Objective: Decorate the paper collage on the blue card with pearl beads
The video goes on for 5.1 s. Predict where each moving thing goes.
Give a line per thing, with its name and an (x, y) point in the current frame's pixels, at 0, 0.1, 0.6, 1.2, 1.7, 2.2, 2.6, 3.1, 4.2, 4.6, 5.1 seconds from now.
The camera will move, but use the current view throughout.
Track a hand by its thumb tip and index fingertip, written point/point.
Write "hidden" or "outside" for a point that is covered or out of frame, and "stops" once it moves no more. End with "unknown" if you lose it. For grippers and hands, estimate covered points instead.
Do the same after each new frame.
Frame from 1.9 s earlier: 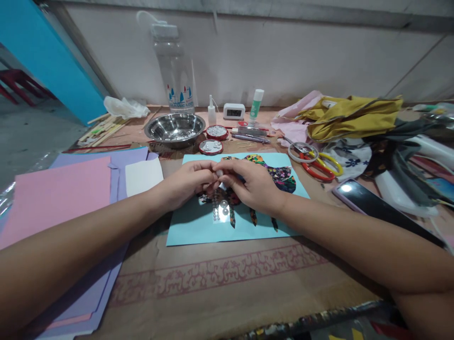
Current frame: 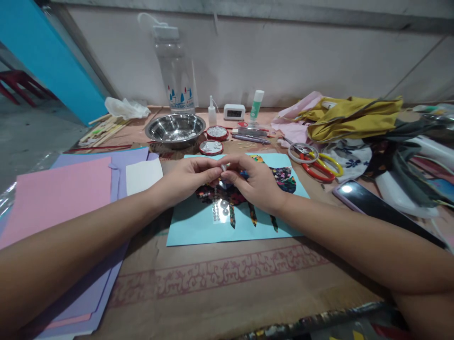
left hand: (226, 170)/(224, 177) (225, 171)/(223, 178) (222, 176)/(217, 185) (221, 171)/(224, 178) (222, 174)/(220, 183) (221, 174)/(220, 183) (219, 172)/(220, 181) (224, 170)/(225, 169) (223, 174)/(222, 177) stops

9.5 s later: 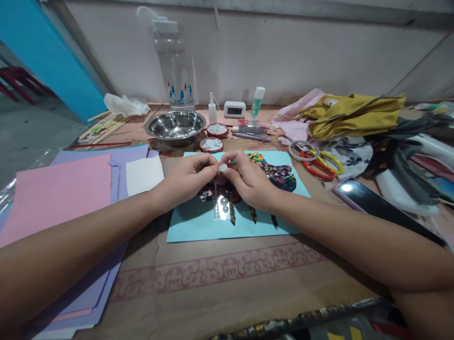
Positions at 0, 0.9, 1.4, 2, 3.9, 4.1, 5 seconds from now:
left hand: (219, 169)/(216, 177) (224, 167)/(224, 168) (218, 168)/(218, 172) (216, 167)/(215, 174) (182, 153)/(183, 157) (185, 155)/(180, 160) (192, 154)/(178, 164)

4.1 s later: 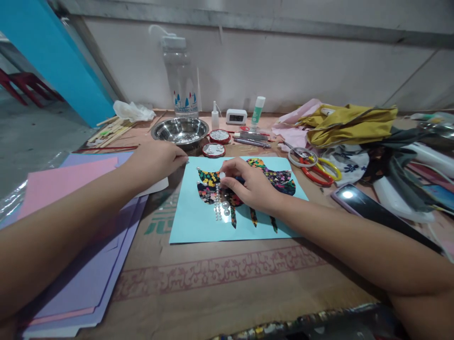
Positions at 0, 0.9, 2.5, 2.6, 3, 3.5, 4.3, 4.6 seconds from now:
left hand: (189, 160)/(184, 164) (196, 158)/(182, 168) (198, 171)/(192, 171) (193, 168)/(190, 169) (194, 167)/(190, 166) (209, 173)/(211, 173) (219, 189)/(218, 186) (220, 189)/(219, 185)
right hand: (222, 179)/(223, 175) (222, 180)/(222, 175) (221, 185)/(219, 177) (221, 184)/(219, 177) (222, 179)/(221, 174) (238, 187)/(233, 186) (229, 198)/(227, 200) (225, 199)/(223, 203)

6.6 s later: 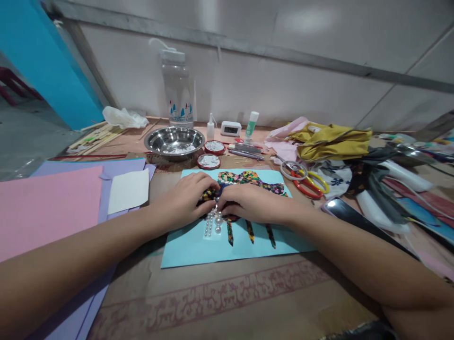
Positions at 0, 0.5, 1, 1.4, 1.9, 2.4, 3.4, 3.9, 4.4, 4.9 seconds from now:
left hand: (216, 202)/(218, 193) (225, 225)/(219, 206) (223, 224)/(225, 200) (222, 200)/(222, 200) (217, 198)/(220, 200) (214, 196)/(219, 199) (215, 197)/(219, 199) (214, 196)/(219, 199) (215, 196)/(219, 198) (212, 189)/(216, 191)
right hand: (223, 210)/(218, 214) (224, 210)/(221, 214) (229, 193)/(226, 196) (223, 160)/(220, 164) (208, 161)/(202, 160) (219, 152)/(214, 153) (215, 155)/(209, 156) (217, 150)/(209, 151) (216, 158)/(211, 158) (216, 158)/(212, 157)

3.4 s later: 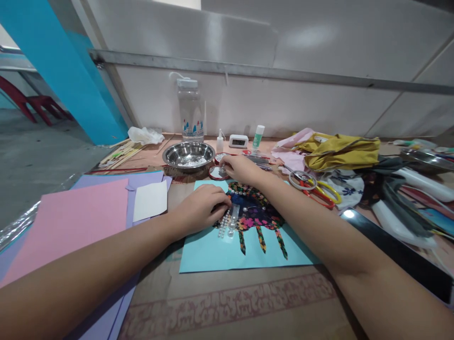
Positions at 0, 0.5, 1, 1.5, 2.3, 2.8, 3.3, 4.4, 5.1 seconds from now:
left hand: (227, 207)/(230, 209) (226, 207)/(230, 209) (226, 206)/(230, 208) (223, 199)/(227, 202) (226, 197)/(228, 198) (233, 204)/(233, 203) (233, 204)/(234, 205) (234, 199)/(232, 205) (236, 200)/(234, 206)
right hand: (225, 167)/(219, 168) (227, 163)/(219, 163) (226, 170)/(221, 170) (226, 170)/(222, 169) (218, 167)/(223, 169) (232, 194)/(234, 194) (233, 198)/(237, 197) (232, 201)/(233, 197) (231, 202)/(231, 197)

